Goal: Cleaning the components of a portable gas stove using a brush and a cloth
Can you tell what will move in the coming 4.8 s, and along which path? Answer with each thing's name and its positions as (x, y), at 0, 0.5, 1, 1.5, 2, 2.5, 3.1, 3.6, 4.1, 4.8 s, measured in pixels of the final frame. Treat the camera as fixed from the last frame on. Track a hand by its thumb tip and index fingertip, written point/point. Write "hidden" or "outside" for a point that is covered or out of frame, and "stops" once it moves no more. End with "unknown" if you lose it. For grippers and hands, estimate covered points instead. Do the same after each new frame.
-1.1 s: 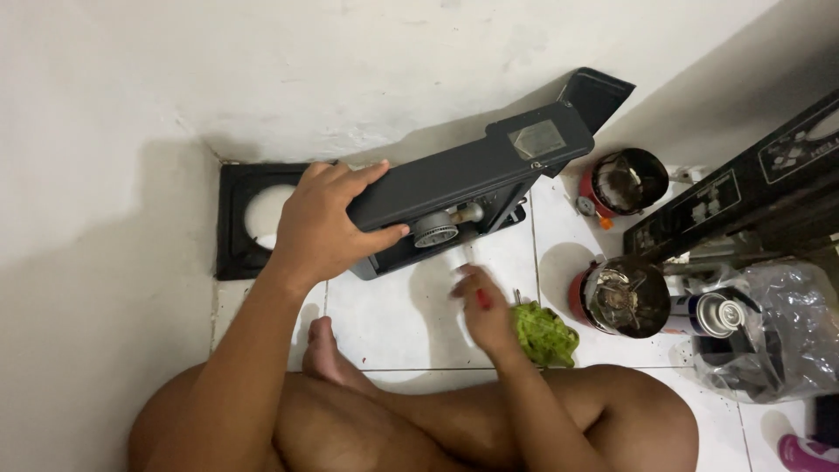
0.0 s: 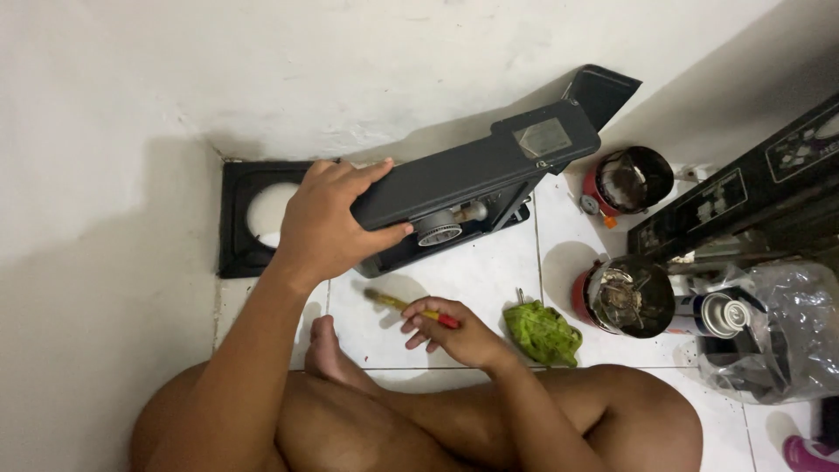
small brush with yellow and red handle: (412, 309) (494, 253) (495, 236) (505, 217) (500, 220) (510, 217) (510, 221) (508, 235) (506, 238) (502, 246)
left hand: (409, 230)/(388, 165) (405, 207)/(389, 164) (390, 193)/(386, 168) stops
right hand: (417, 319)/(406, 317) (506, 266)/(484, 252) (493, 235)/(476, 230) (524, 205)/(502, 209) (507, 210)/(489, 216) (532, 210)/(510, 209) (526, 216)/(509, 214) (523, 235)/(507, 238) (497, 241)/(485, 237) (500, 250)/(485, 249)

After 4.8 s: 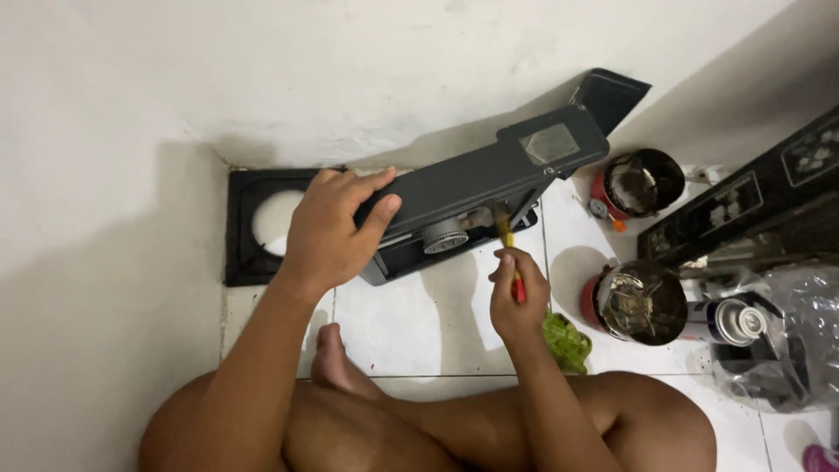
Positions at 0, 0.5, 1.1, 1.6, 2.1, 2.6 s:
small brush with yellow and red handle: (510, 252) (499, 246) (496, 255) (502, 247) (503, 249) (479, 275)
right hand: (508, 256)/(493, 255) (497, 252)/(484, 254) (492, 261)/(479, 260) (506, 254)/(488, 252) (499, 256)/(485, 253) (490, 282)/(470, 284)

